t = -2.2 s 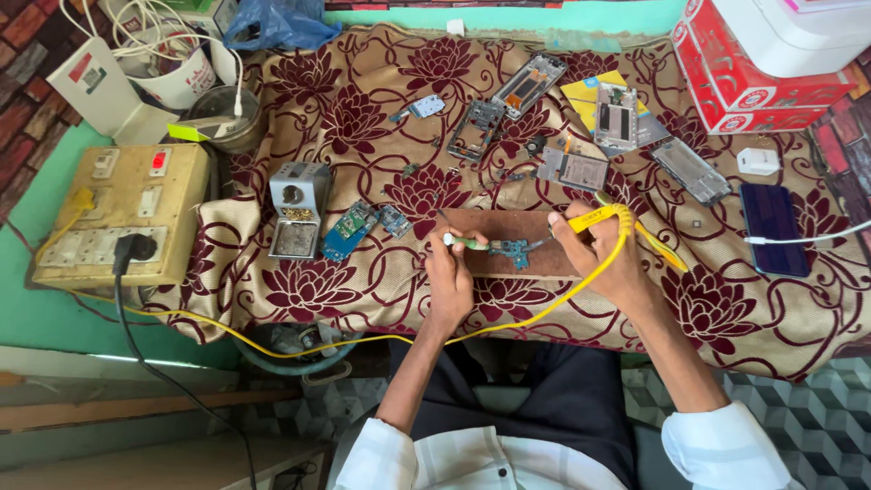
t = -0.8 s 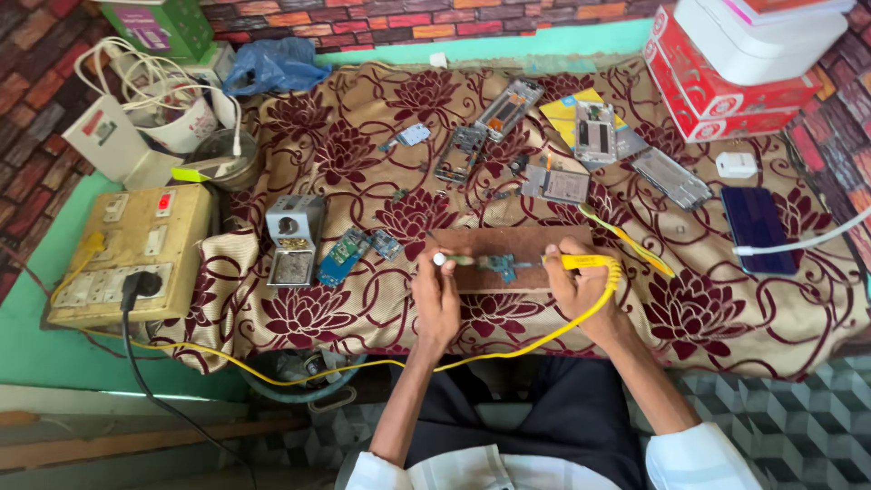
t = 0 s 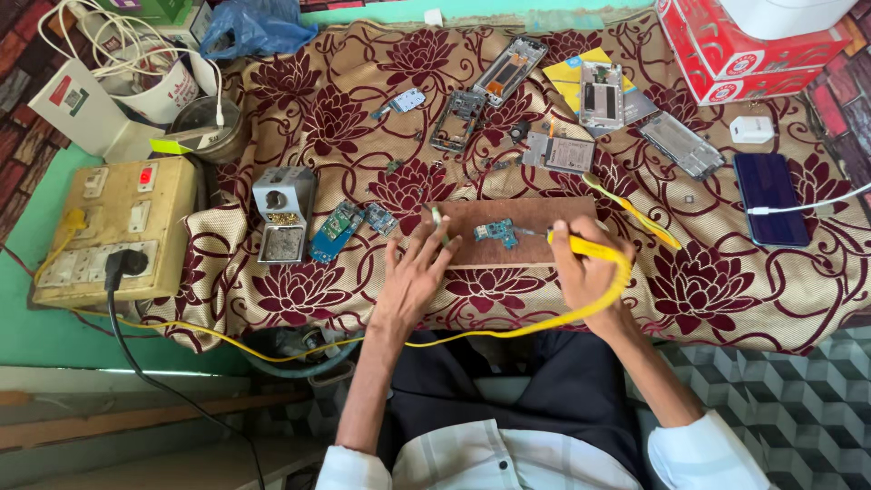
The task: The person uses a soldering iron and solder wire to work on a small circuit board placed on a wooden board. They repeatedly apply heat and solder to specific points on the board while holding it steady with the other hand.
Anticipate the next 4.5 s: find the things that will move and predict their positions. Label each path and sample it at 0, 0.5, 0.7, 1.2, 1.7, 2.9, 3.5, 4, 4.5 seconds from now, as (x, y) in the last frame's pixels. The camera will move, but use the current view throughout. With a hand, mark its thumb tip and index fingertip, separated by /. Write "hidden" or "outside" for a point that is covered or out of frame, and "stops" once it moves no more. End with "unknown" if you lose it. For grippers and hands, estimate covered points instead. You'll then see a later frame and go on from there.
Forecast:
yellow soldering iron: (577, 244) (626, 309) (636, 324) (671, 328) (703, 328) (646, 322) (593, 360) (586, 367) (616, 365)
green screwdriver with white cap: (438, 220) (444, 237) stops
left hand: (422, 268)/(455, 236) (520, 385)/(521, 373) (499, 348)/(497, 333) (494, 340)/(483, 336) (496, 318)/(493, 302) (526, 425)/(517, 361) (479, 297)/(474, 212) (488, 287)/(480, 222) (485, 264)/(487, 234)
right hand: (557, 221)/(565, 243) (623, 309)/(636, 298) (628, 327)/(648, 316) (669, 334)/(683, 314) (720, 364)/(719, 322) (640, 328)/(661, 315) (577, 364)/(590, 346) (581, 369)/(597, 356) (609, 368)/(625, 359)

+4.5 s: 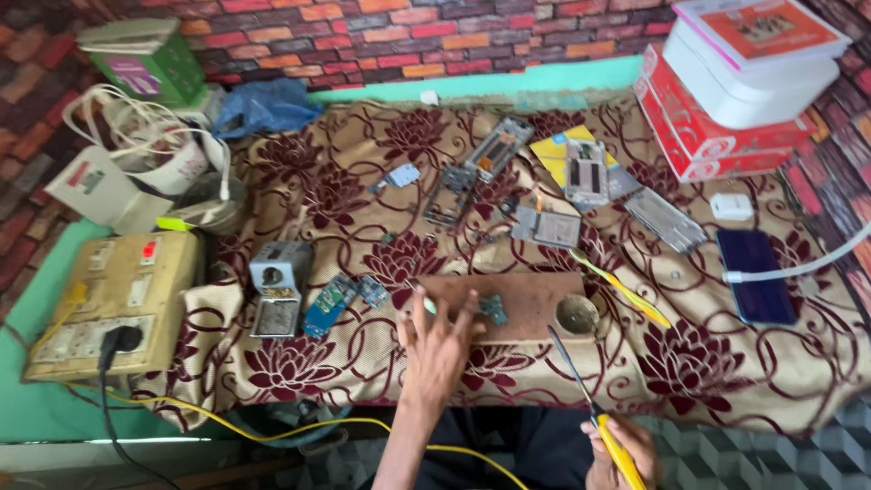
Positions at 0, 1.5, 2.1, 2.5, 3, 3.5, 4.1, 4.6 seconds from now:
yellow soldering iron: (608, 434) (628, 412) (629, 405) (634, 417) (664, 404) (661, 400) (673, 393) (676, 381)
green screwdriver with white cap: (429, 304) (429, 304) (436, 306) (441, 308) (435, 321) (449, 295) (434, 299) (435, 302)
left hand: (471, 331)/(472, 300) (451, 315)/(477, 292) (482, 315)/(474, 291) (463, 350)/(442, 297) (429, 319)/(441, 309) (440, 293)/(456, 294) (424, 298)/(439, 298) (423, 303)/(437, 297)
right hand: (602, 437)/(617, 428) (624, 419)/(637, 402) (625, 416)/(638, 399) (623, 428)/(643, 412) (648, 402)/(673, 396) (648, 406)/(672, 394) (665, 404)/(685, 388) (679, 383)/(685, 372)

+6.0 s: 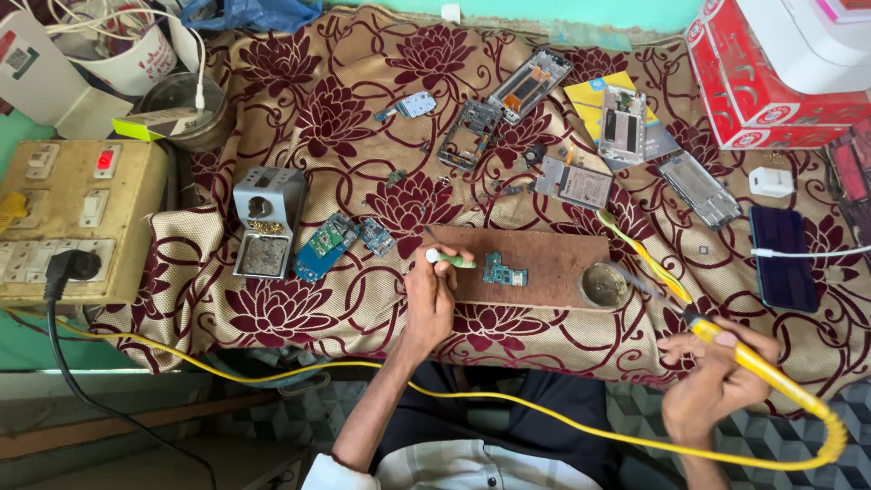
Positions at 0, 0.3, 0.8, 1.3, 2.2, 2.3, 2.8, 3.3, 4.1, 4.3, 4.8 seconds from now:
yellow soldering iron: (709, 332) (629, 333) (600, 336) (578, 329) stops
right hand: (722, 326)/(720, 321) (640, 341)/(637, 323) (603, 345)/(602, 324) (576, 336)/(576, 314) stops

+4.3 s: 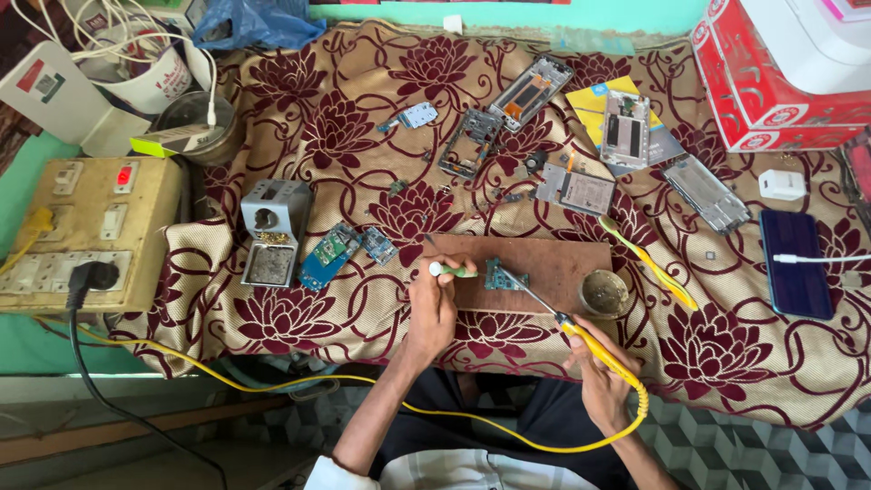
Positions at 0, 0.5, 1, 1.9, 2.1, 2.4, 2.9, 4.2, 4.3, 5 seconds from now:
yellow soldering iron: (574, 332) (576, 338) (600, 325) (612, 340) (613, 336) (614, 336) (606, 334) (610, 321) (610, 319) (603, 296)
right hand: (576, 339)/(578, 316) (577, 343)/(578, 320) (603, 336)/(602, 314) (629, 336)/(618, 335) (628, 335)/(615, 330) (630, 335)/(616, 330) (614, 332)/(610, 331) (622, 315)/(612, 316) (621, 314)/(613, 314) (606, 286)/(611, 299)

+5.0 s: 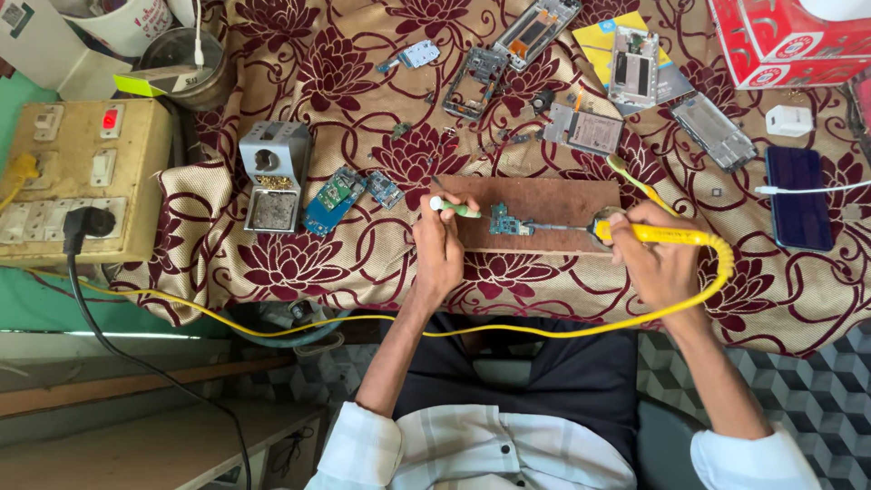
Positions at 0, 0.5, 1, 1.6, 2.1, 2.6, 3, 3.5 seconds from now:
yellow soldering iron: (611, 231) (592, 182) (599, 204) (592, 220) (599, 233) (574, 304) (592, 300) (672, 300)
right hand: (614, 221)/(619, 234) (584, 166)/(605, 193) (601, 186)/(607, 211) (594, 201)/(605, 228) (597, 215)/(608, 236) (573, 326)/(577, 301) (584, 313)/(596, 289) (677, 310)/(680, 295)

